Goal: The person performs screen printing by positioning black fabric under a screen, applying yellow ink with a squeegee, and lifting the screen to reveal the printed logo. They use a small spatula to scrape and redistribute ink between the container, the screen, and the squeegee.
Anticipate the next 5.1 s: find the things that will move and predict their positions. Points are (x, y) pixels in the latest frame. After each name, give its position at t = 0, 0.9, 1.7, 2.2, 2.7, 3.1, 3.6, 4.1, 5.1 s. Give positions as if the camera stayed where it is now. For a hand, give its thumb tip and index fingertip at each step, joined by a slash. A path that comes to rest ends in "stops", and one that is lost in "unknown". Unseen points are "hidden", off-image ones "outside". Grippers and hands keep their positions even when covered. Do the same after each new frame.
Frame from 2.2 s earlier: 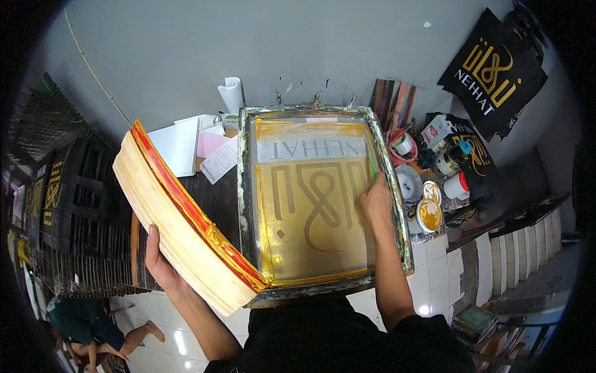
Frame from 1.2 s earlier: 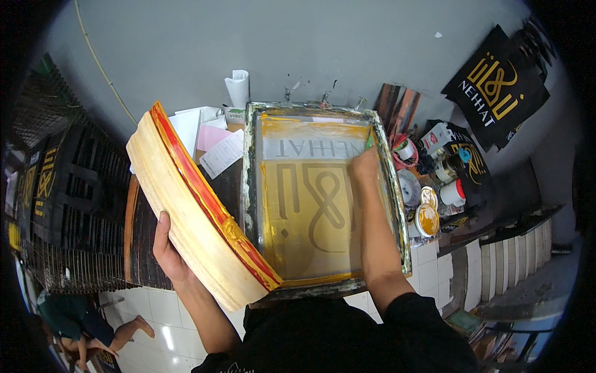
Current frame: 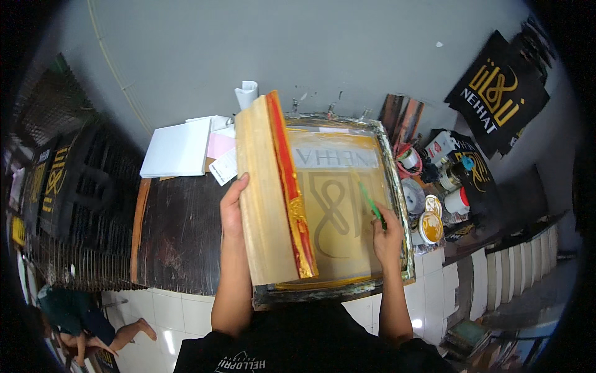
wooden squeegee with red blade: (272, 188) (216, 203) (190, 218) (200, 212) (198, 213) (202, 222) (206, 260) (204, 286) (281, 223)
green spatula: (371, 202) (357, 160) (289, 149) (304, 140) (302, 142) (295, 154) (301, 237) (307, 274) (340, 234)
left hand: (243, 176)/(262, 170) (185, 195)/(207, 179) (161, 215)/(178, 195) (168, 209)/(187, 190) (168, 211)/(186, 193) (168, 216)/(187, 196) (166, 258)/(184, 232) (163, 293)/(179, 263) (251, 219)/(263, 204)
right hand: (378, 221)/(378, 205) (356, 173)/(354, 172) (293, 165)/(290, 164) (320, 152)/(316, 143) (315, 152)/(312, 151) (313, 160)/(314, 160) (325, 238)/(328, 238) (327, 272)/(326, 271) (358, 244)/(354, 233)

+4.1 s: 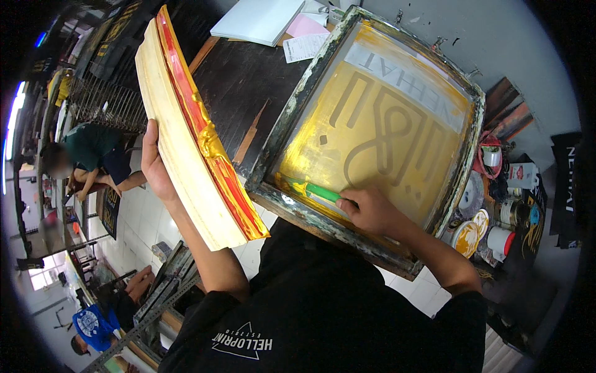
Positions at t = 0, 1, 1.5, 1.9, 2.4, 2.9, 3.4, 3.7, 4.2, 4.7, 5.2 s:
wooden squeegee with red blade: (192, 138) (315, 111) (309, 106) (303, 100) (298, 113) (304, 114) (305, 120) (298, 121) (298, 121) (306, 127) (301, 119)
green spatula: (319, 190) (378, 168) (466, 205) (499, 157) (478, 97) (469, 144) (477, 134) (471, 135) (441, 218) (432, 255) (418, 257)
left hand: (146, 129)/(179, 104) (279, 87)/(307, 82) (273, 75)/(300, 68) (260, 83)/(285, 68) (254, 104)/(278, 89) (259, 98)/(289, 82) (260, 103)/(291, 88) (253, 106)/(282, 89) (248, 96)/(282, 81) (256, 99)/(292, 85) (250, 89)/(287, 75)
right hand: (339, 201)/(339, 200) (389, 195)/(393, 178) (474, 233)/(478, 217) (522, 176)/(520, 163) (492, 88)/(492, 89) (483, 138)/(484, 141) (494, 130)/(497, 126) (486, 121)/(488, 117) (456, 218)/(458, 214) (447, 267)/(452, 267) (439, 275)/(438, 274)

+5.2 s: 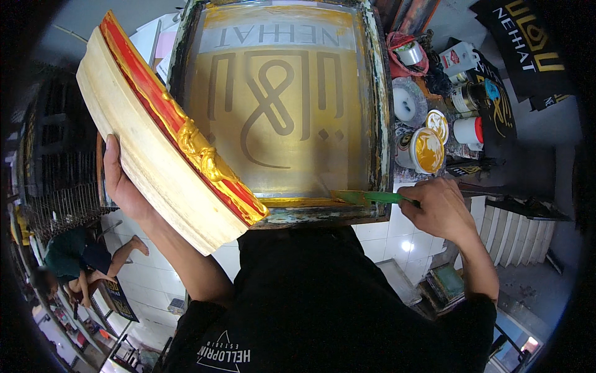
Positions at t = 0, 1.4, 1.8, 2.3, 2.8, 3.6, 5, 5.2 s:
wooden squeegee with red blade: (164, 140) (139, 165) (143, 163) (143, 161) (142, 138) (196, 107) (201, 106) (171, 121)
green spatula: (374, 197) hidden (289, 175) (301, 154) (303, 125) (335, 132) (373, 163) (387, 187)
left hand: (109, 147)/(130, 113) (112, 176)/(118, 148) (117, 173)/(120, 148) (119, 170)/(124, 145) (119, 145)/(127, 124) (156, 109)/(181, 90) (143, 103)/(173, 82) (117, 122)/(142, 95)
right hand: (408, 205)/(408, 204) (343, 167)/(340, 161) (332, 165)/(341, 171) (325, 150)/(336, 162) (326, 129)/(324, 134) (356, 177)/(347, 162) (406, 178)/(403, 166) (419, 193)/(420, 186)

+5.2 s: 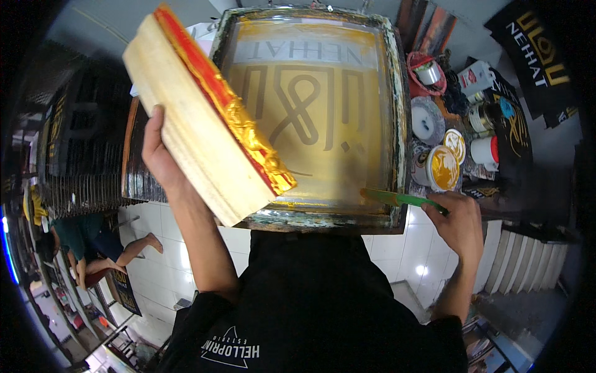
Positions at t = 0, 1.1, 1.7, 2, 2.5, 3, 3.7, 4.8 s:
wooden squeegee with red blade: (207, 119) (166, 121) (154, 127) (152, 128) (163, 125) (290, 104) (312, 76) (260, 61)
green spatula: (402, 199) (329, 205) (264, 198) (254, 194) (301, 169) (355, 128) (421, 144) (376, 141)
left hand: (157, 113)/(182, 93) (127, 118)/(146, 96) (119, 125)/(136, 105) (118, 128)/(135, 108) (128, 128)/(147, 109) (244, 90)/(270, 80) (272, 72)/(282, 58) (298, 137)/(260, 99)
right hand: (432, 206)/(433, 199) (355, 210)/(368, 214) (281, 205)/(297, 213) (272, 199)/(288, 205) (328, 179)/(328, 182) (363, 159)/(364, 141) (433, 180)/(433, 170) (393, 172)/(387, 170)

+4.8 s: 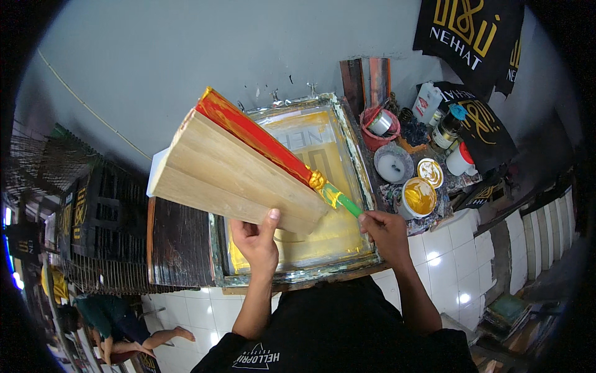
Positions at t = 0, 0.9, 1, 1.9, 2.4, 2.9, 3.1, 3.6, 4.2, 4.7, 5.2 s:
wooden squeegee with red blade: (240, 168) (223, 183) (224, 184) (291, 176) (374, 168) (313, 162) (284, 168) (249, 171) (221, 177) (227, 199) (232, 196)
green spatula: (343, 200) (442, 204) (446, 207) (441, 214) (448, 203) (375, 183) (371, 181) (360, 176) (336, 183) (308, 187) (327, 185)
left hand: (276, 212)/(246, 193) (225, 213)/(207, 198) (222, 212)/(205, 197) (282, 194)/(268, 178) (353, 160)/(351, 149) (277, 162)/(286, 148) (248, 169)/(262, 154) (220, 179)/(226, 164) (225, 196)/(216, 180) (257, 208)/(239, 193) (258, 205)/(243, 192)
right hand: (363, 218)/(360, 218) (450, 224)/(450, 217) (456, 229)/(457, 220) (448, 229)/(449, 221) (448, 230)/(449, 220) (383, 210)/(385, 195) (362, 211)/(362, 197) (375, 201)/(375, 192) (343, 206)/(341, 207) (313, 203)/(308, 208) (341, 208)/(332, 209)

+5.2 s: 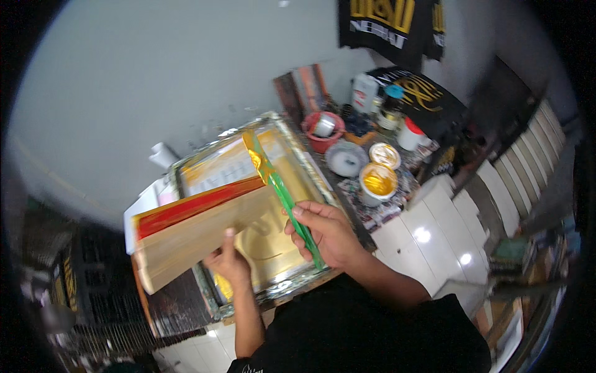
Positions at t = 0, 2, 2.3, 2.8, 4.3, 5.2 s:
wooden squeegee with red blade: (203, 228) (295, 186) (280, 193) (235, 215) (210, 223) (171, 201)
green spatula: (281, 194) (346, 176) (318, 187) (296, 209) (258, 231) (298, 222)
left hand: (228, 230)/(211, 222) (266, 185)/(267, 177) (249, 196)/(256, 185) (208, 215)/(223, 201) (188, 219)/(201, 207) (158, 216)/(151, 205)
right hand: (300, 211)/(292, 214) (366, 200)/(364, 188) (336, 203)/(334, 190) (324, 210)/(319, 202) (287, 235)/(283, 228) (330, 231)/(330, 232)

